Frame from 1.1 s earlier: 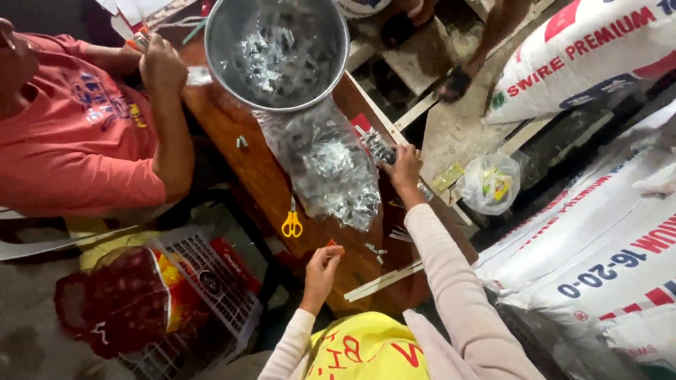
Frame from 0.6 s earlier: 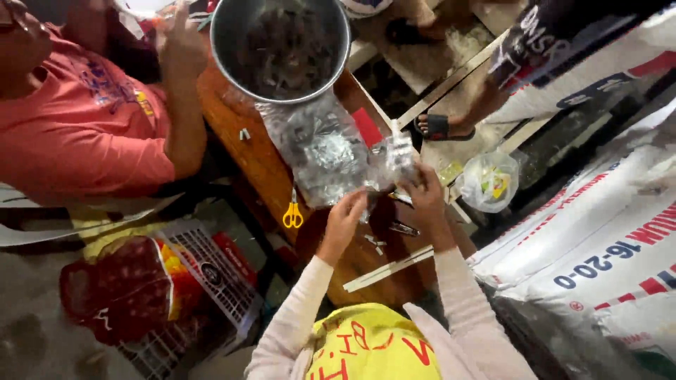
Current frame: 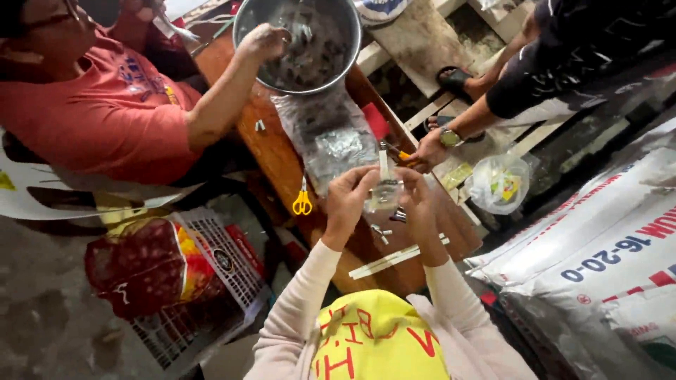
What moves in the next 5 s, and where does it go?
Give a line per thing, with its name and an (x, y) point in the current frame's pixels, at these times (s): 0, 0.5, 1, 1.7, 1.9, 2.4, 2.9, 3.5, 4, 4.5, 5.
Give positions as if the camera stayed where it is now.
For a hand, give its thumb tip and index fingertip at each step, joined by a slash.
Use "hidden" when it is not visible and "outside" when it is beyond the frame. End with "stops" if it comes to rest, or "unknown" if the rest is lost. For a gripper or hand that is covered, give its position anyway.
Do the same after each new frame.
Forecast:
strip of small clear plastic packets: (384, 191) (378, 216) (364, 235) (392, 227) (394, 219) (376, 208) (365, 224) (366, 209) (378, 235) stops
yellow-handled scissors: (302, 198) (302, 198) (302, 198) (284, 175) (278, 154) (274, 141) stops
left hand: (377, 172)/(378, 166) (375, 206)/(373, 205) (326, 204)/(334, 203) (291, 184)/(277, 176) (285, 161)/(272, 156) (328, 139)/(336, 141) (366, 192)/(363, 191) (363, 202)/(360, 193) (367, 218)/(384, 201) (375, 219)/(382, 204) (378, 223)/(379, 212)
right hand: (394, 196)/(397, 169) (381, 202)/(384, 200) (356, 242)/(355, 232) (384, 231)/(386, 220) (387, 223)/(390, 215) (369, 213)/(368, 206) (360, 226)/(365, 216) (371, 200)/(370, 194) (382, 191)/(383, 187) (397, 192)/(391, 188) (392, 198)/(390, 200)

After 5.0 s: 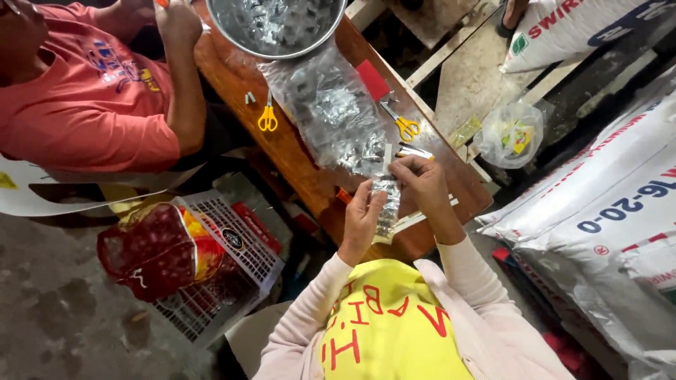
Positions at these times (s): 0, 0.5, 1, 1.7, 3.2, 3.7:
strip of small clear plastic packets: (384, 203) (380, 193) (382, 191) (381, 195) (366, 189) (364, 197)
left hand: (380, 193)/(381, 181) (368, 174)/(378, 171) (374, 175)/(373, 172) (379, 179)/(377, 174) (345, 147)/(355, 143) (340, 170)/(348, 156)
right hand: (393, 166)/(391, 167) (385, 171)/(383, 172) (382, 174)/(382, 175) (382, 174)/(382, 172) (366, 197)/(359, 177) (367, 206)/(360, 194)

